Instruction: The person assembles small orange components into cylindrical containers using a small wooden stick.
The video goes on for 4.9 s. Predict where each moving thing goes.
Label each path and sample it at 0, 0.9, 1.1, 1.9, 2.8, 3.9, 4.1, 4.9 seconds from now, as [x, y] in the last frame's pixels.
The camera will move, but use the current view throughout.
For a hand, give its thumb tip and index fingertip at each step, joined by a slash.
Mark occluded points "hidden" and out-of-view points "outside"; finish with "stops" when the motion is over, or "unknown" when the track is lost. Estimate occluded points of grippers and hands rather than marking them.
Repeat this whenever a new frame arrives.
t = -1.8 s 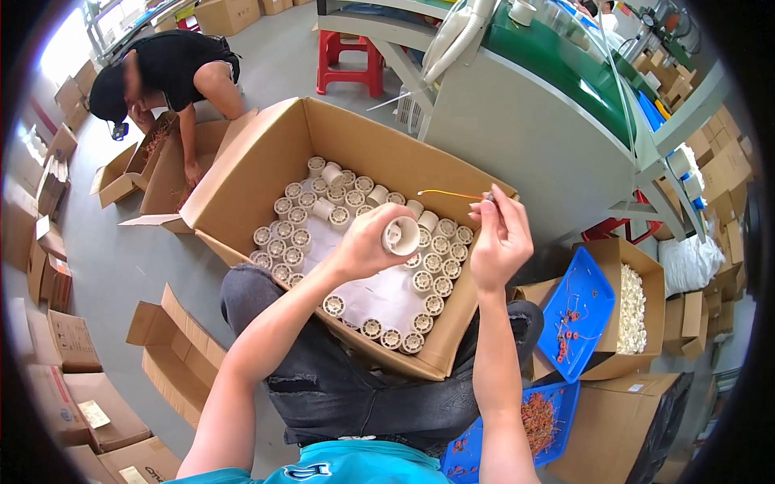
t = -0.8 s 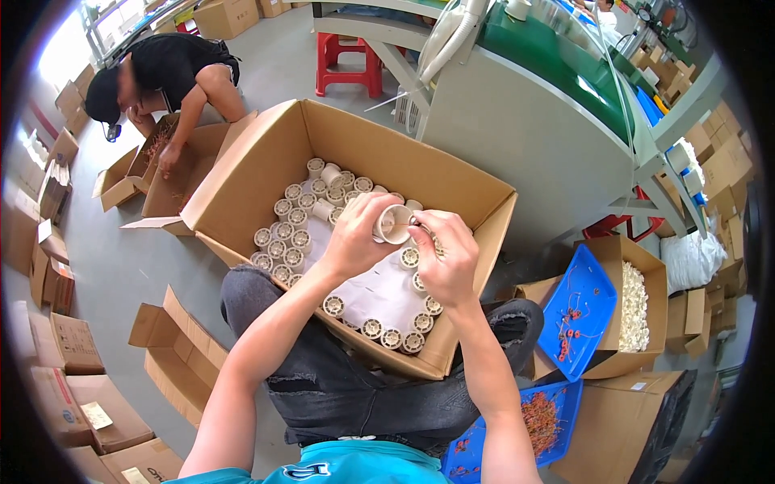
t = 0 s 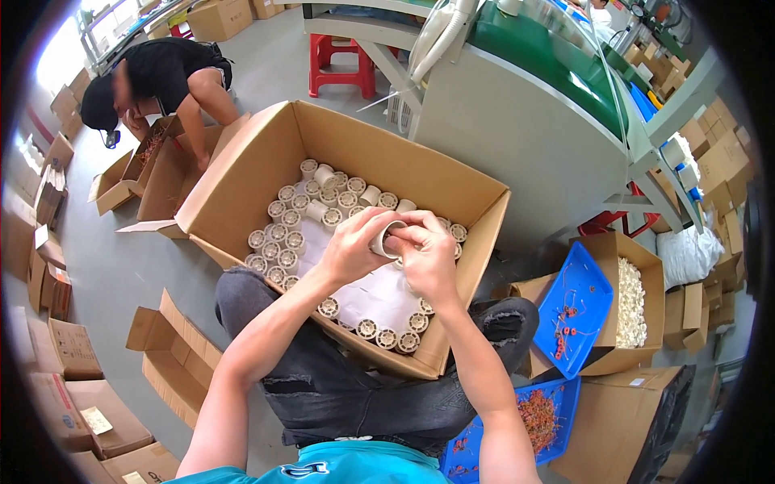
white cylindrical plastic socket: [387, 238] [396, 229] [437, 169] [502, 19] hidden [500, 1] stops
white cylindrical plastic socket: [367, 328] [367, 328] [367, 328] hidden [364, 331] [327, 194] [342, 208] [372, 218]
small orange component with wire: hidden hidden hidden hidden [568, 333] [419, 194] [401, 209] [426, 220]
left hand: [395, 252]/[399, 216] [405, 248]/[403, 196] [413, 261]/[394, 172] [317, 271]/[310, 188] [366, 348]/[353, 324] [361, 202]/[362, 178] [377, 214]/[366, 182] [396, 225]/[384, 191]
right hand: [392, 240]/[387, 229] [397, 240]/[404, 216] [479, 167]/[481, 155] [499, 17]/[533, 3] [571, 333]/[574, 332] [419, 203]/[418, 188] [399, 220]/[399, 202] [433, 223]/[437, 211]

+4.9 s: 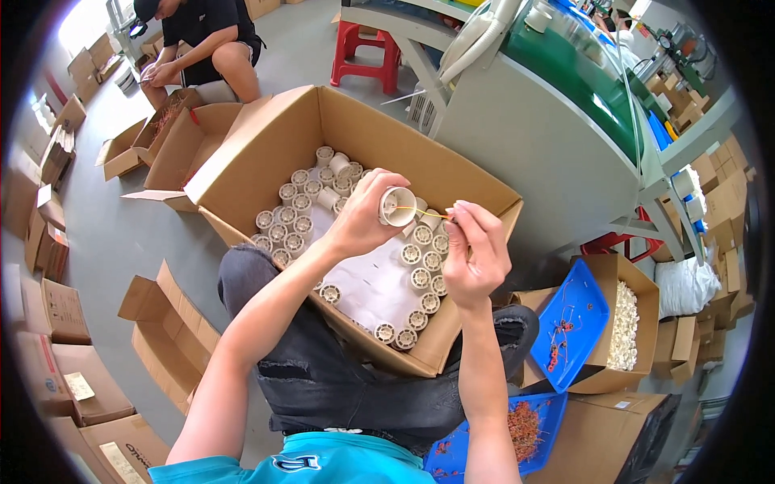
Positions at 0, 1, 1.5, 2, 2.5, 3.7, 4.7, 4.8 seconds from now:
white cylindrical plastic socket: [397, 207] [404, 216] [412, 232] [409, 234] [405, 236] [525, 96] hidden hidden
white cylindrical plastic socket: [329, 293] [329, 293] [329, 293] [329, 293] [329, 293] [322, 303] [437, 237] [450, 204]
small orange component with wire: [446, 217] [424, 220] hidden hidden hidden hidden hidden hidden
left hand: [412, 219]/[405, 184] [412, 232]/[415, 199] [412, 245]/[426, 214] [407, 247]/[420, 218] [398, 250]/[411, 221] [333, 320]/[320, 299] [425, 239]/[449, 231] [433, 211]/[462, 198]
right hand: [452, 221]/[458, 209] [423, 228]/[426, 214] [408, 237]/[408, 223] [406, 236]/[404, 222] [396, 240]/[396, 233] [550, 107]/[566, 106] [595, 326]/[603, 318] [575, 347]/[579, 342]

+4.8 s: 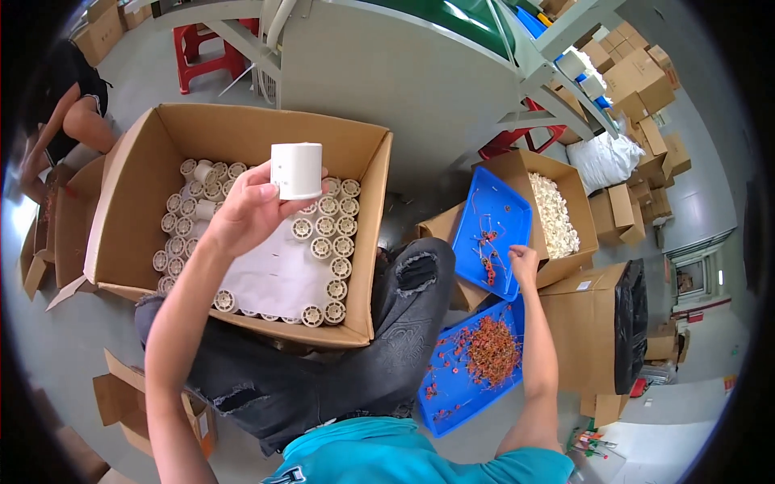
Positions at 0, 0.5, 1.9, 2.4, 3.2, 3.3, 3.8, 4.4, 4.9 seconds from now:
white cylindrical plastic socket: [297, 171] [285, 219] [254, 187] [253, 185] [275, 206] [279, 210] [281, 212] [276, 221] [313, 174]
small orange component with wire: hidden [532, 230] [303, 168] [292, 181] hidden hidden hidden hidden hidden
left hand: [272, 189]/[309, 158] [315, 220]/[311, 210] [277, 200]/[261, 159] [278, 201]/[264, 161] [286, 222]/[279, 189] [289, 227]/[283, 193] [293, 229]/[288, 193] [290, 230]/[281, 198] [315, 217]/[301, 154]
right hand: [508, 251]/[510, 245] [533, 220]/[536, 212] [313, 171]/[310, 158] [304, 182]/[300, 172] [282, 213]/[274, 198] [281, 217]/[273, 201] [283, 217]/[275, 203] [274, 222]/[267, 209] [307, 186]/[315, 157]

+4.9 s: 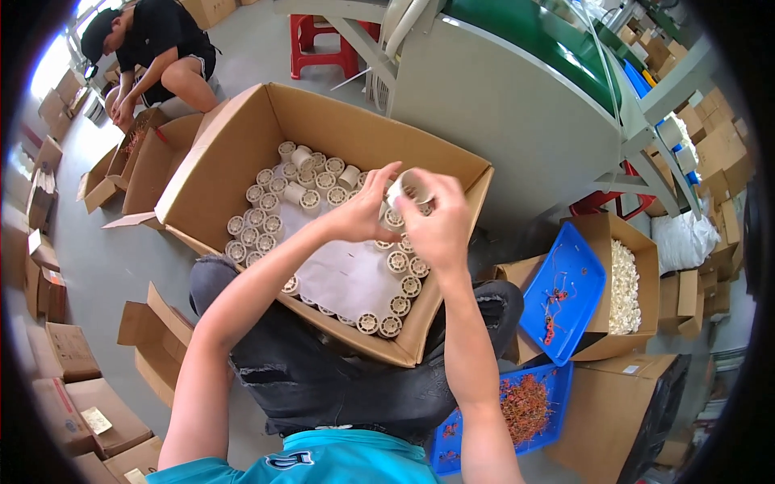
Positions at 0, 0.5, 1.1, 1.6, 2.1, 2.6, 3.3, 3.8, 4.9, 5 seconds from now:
white cylindrical plastic socket: [409, 192] [507, 61] outside stops
white cylindrical plastic socket: [379, 240] [379, 240] [375, 246] [406, 210] [365, 233] [333, 228] [334, 200] [318, 181] [347, 216] [347, 220]
small orange component with wire: hidden hidden hidden hidden [561, 325] [523, 285] [404, 178] [371, 198] hidden hidden
left hand: [399, 233]/[402, 170] [386, 254]/[398, 243] [387, 263]/[390, 256] [396, 222]/[390, 198] [385, 249]/[388, 220] [365, 243]/[373, 197] [358, 209]/[347, 176] [342, 188]/[322, 154] [364, 218]/[362, 188] [366, 222]/[364, 191]
right hand: [402, 202]/[416, 176] [513, 48]/[530, 38] [500, 6]/outside [572, 306]/[577, 300] [565, 327]/[567, 324] [426, 220]/[422, 213] [405, 187]/[405, 171] [378, 204]/[378, 189] [355, 218]/[353, 202] [354, 220]/[351, 205]

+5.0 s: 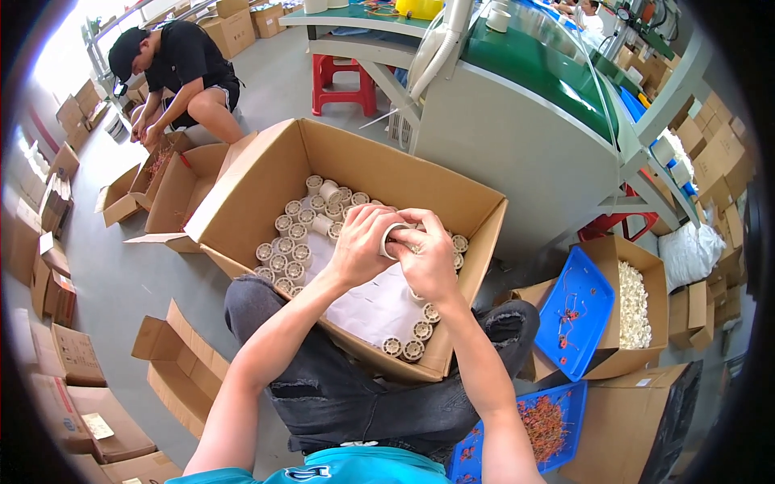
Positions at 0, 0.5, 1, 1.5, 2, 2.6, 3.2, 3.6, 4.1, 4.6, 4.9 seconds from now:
white cylindrical plastic socket: [394, 241] [393, 239] [394, 241] [384, 243] [377, 237] [373, 236] [375, 245] [409, 224] [507, 83] hidden hidden
white cylindrical plastic socket: [341, 229] [341, 229] [341, 229] [341, 229] [341, 229] [341, 229] [341, 229] [341, 229] [341, 229] [343, 227] [361, 224]
left hand: [400, 247]/[401, 219] [401, 249]/[399, 221] [389, 248]/[398, 221] [385, 246]/[390, 222] [379, 238]/[387, 216] [376, 236]/[382, 214] [374, 250]/[384, 227] [399, 244]/[403, 191] [347, 238]/[351, 229] [349, 250]/[354, 241] [351, 242]/[366, 220]
right hand: [391, 245]/[389, 231] [394, 244]/[391, 231] [391, 241]/[387, 231] [382, 245]/[377, 237] [378, 241]/[378, 234] [376, 237]/[374, 227] [373, 248]/[370, 241] [399, 232]/[405, 225] [527, 79]/[547, 76] [498, 41]/[527, 19] [583, 175]/[599, 149]

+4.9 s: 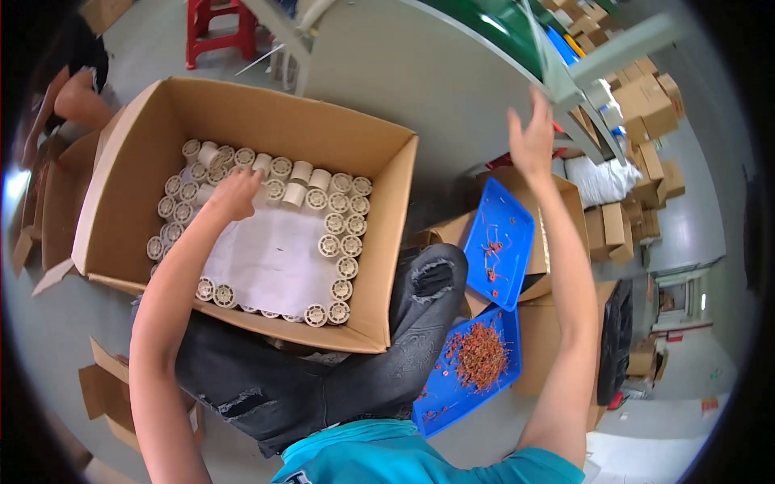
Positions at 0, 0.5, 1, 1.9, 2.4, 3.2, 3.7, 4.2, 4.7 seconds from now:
white cylindrical plastic socket: [252, 194] [318, 203] [299, 203] [286, 221] [265, 177] [253, 185] [285, 205] [293, 213] [281, 216]
small orange component with wire: hidden [489, 272] [457, 197] [384, 190] [316, 186] [309, 192] [290, 203] hidden hidden
left hand: [245, 210]/[256, 180] [334, 234]/[316, 194] [329, 231]/[321, 189] [302, 250]/[295, 212] [279, 191]/[258, 150] [271, 187]/[248, 160] [296, 213]/[290, 177] [304, 225]/[298, 189] [294, 224]/[290, 194]
right hand: [511, 113]/[531, 88] [488, 276]/[493, 273] [460, 206]/[469, 197] [338, 178]/[333, 165] [329, 193]/[328, 180] [307, 203]/[312, 185] [294, 214]/[295, 193] [297, 219]/[293, 203] [287, 224]/[280, 214]

